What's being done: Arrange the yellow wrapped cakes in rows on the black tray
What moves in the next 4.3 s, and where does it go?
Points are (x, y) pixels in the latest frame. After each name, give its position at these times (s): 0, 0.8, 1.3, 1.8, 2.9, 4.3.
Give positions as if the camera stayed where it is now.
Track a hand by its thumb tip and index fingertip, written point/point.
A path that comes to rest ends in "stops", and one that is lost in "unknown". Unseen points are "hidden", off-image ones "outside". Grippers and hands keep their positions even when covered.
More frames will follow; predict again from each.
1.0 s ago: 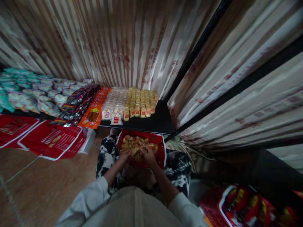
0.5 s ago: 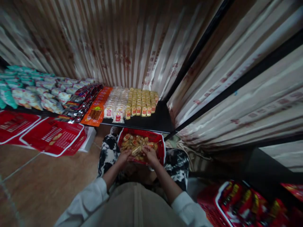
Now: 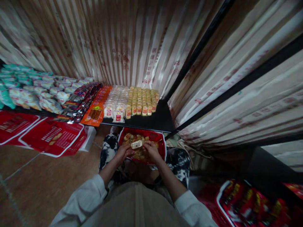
yellow wrapped cake: (137, 144) (139, 146) (139, 137) (139, 127) (140, 110) (140, 110)
left hand: (131, 144)/(132, 145) (136, 145)/(136, 139) (135, 138)/(132, 138) (139, 132)/(136, 133) (136, 120)/(135, 117) unknown
right hand: (142, 144)/(144, 144) (145, 149)/(147, 150) (147, 135)/(146, 139) (141, 128)/(142, 128) (136, 117)/(136, 111) (136, 141)/(134, 141)

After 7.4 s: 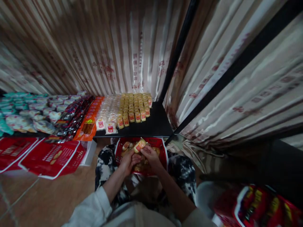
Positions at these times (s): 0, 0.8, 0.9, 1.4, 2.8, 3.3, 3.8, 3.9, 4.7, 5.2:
yellow wrapped cake: (140, 146) (133, 120) stops
yellow wrapped cake: hidden hidden hidden hidden hidden hidden hidden (136, 153) (138, 153) (141, 150)
left hand: (134, 149)/(138, 151) (131, 131)/(132, 127) (131, 130)/(131, 126) (131, 128)/(131, 125) unknown
right hand: (140, 150)/(141, 148) (136, 123)/(136, 120) (135, 123)/(135, 120) (135, 123)/(134, 120) (138, 152)/(135, 149) (137, 150)/(135, 149) (139, 154)/(137, 151) (140, 156)/(137, 152) (147, 160)/(141, 155) (146, 149)/(146, 141)

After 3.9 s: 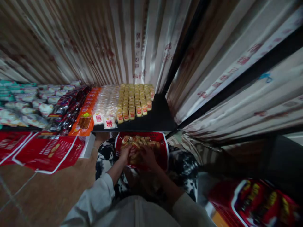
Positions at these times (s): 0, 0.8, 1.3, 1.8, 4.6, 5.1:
yellow wrapped cake: (136, 147) (140, 149) (142, 146) (143, 137) (138, 114) (138, 114)
left hand: (133, 145)/(134, 146) (135, 151)/(137, 145) (140, 151)/(141, 149) (142, 144)/(141, 143) (133, 155)/(135, 154) (134, 159)/(135, 154)
right hand: (140, 151)/(138, 146) (149, 157)/(142, 152) (148, 146)/(149, 137) (145, 141)/(145, 138) (140, 148)/(137, 145) unknown

